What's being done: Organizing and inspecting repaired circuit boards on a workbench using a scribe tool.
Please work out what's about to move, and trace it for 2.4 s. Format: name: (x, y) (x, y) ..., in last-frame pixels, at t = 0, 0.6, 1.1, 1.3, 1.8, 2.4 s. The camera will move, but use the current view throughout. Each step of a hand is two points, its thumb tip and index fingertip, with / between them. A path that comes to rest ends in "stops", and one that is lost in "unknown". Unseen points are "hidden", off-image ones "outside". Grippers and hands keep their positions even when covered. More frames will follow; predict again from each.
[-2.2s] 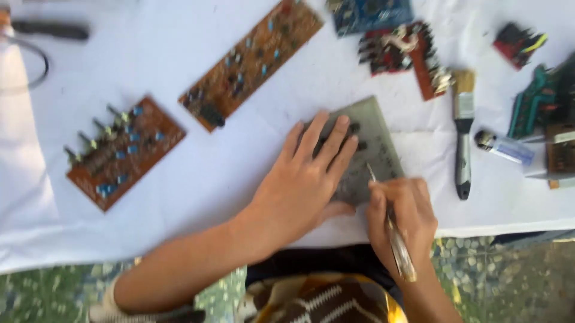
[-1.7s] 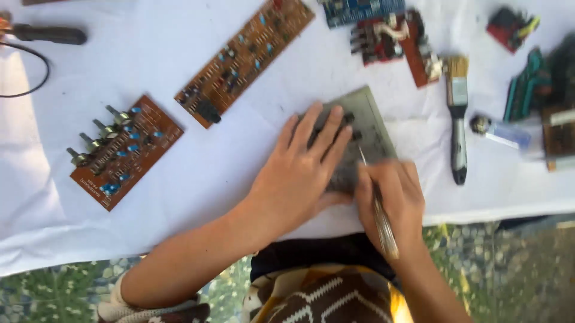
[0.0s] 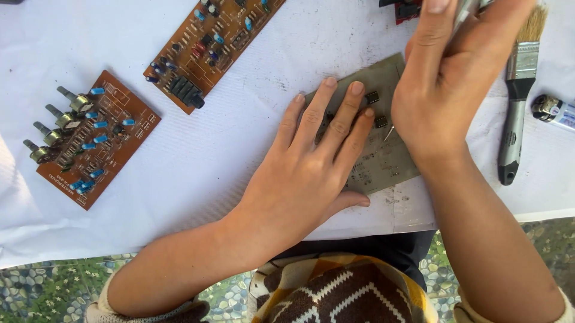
clear-handled tester screwdriver: hidden (421, 32) (371, 56) (318, 82) (298, 99) (314, 113)
left hand: (365, 201)/(367, 112) (362, 202)/(364, 112) (362, 204)/(363, 111) (361, 203)/(358, 121) (360, 200)/(352, 118) (360, 193)/(344, 130)

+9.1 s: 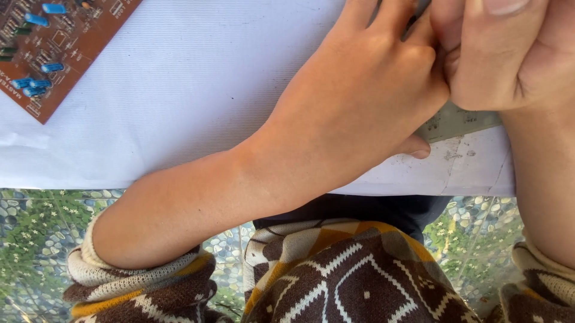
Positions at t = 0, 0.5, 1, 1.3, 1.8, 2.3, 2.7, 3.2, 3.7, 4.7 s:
gray-green circuit board: (449, 90) (458, 88) (457, 82) (454, 85) (459, 90) (467, 54) (463, 49) stops
left hand: (415, 143)/(427, 51) (419, 143)/(444, 44) (424, 148)/(443, 47) (424, 149)/(451, 32) (424, 148)/(455, 32) (431, 150)/(491, 15) (431, 155)/(491, 18) (429, 153)/(488, 16) stops

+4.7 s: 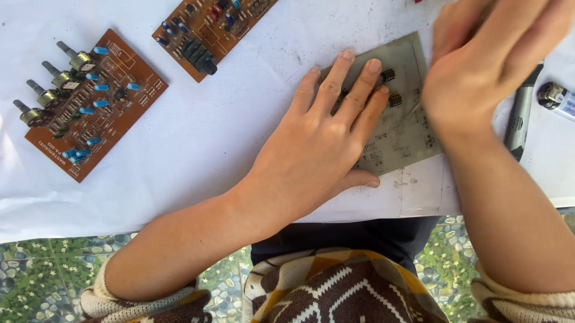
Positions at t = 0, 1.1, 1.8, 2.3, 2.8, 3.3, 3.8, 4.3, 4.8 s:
gray-green circuit board: (376, 107) (397, 111) (446, 20) outside outside (429, 4) (552, 155) (430, 162) (377, 220)
clear-handled tester screwdriver: (463, 45) outside outside outside outside outside outside (468, 191) (413, 248)
left hand: (377, 182)/(383, 88) (379, 184)/(391, 49) (381, 57)/outside (338, 23)/outside (336, 23)/(336, 11) (361, 28)/(368, 15) (527, 191)/(552, 173) outside/(385, 309) (371, 262)/(377, 237)
right hand: outside outside outside outside outside outside (507, 163)/(570, 119) (437, 213)/(429, 178) (390, 269)/(383, 237)

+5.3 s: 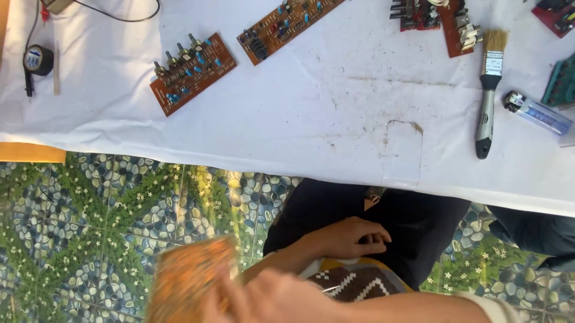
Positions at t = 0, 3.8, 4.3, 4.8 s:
gray-green circuit board: (191, 285) hidden (156, 300) (136, 280)
left hand: (383, 248)/(391, 242) (201, 152)/(176, 134) (313, 175)/(301, 134) (290, 210)/(277, 192)

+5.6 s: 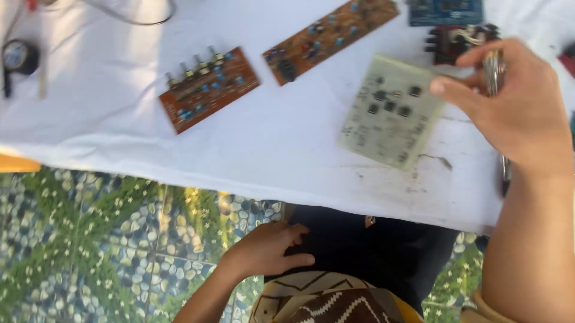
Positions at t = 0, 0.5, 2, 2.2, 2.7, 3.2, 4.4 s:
gray-green circuit board: (394, 111) (395, 106) (407, 110) (406, 109) (409, 123) (409, 125) (411, 143)
clear-handled tester screwdriver: (497, 103) (547, 138) (530, 143) (528, 146) (523, 165) (516, 159) (471, 161)
left hand: (314, 258)/(309, 232) (389, 155)/(367, 96) (411, 157)/(389, 82) (394, 133)/(396, 82) (387, 127)/(402, 97) (387, 131)/(404, 101) (327, 221)/(316, 206)
right hand: (439, 80)/(473, 64) outside/(555, 122) (552, 153)/(549, 149) (544, 154)/(545, 151) (556, 159)/(538, 166) (545, 150)/(527, 156) (447, 159)/(459, 137)

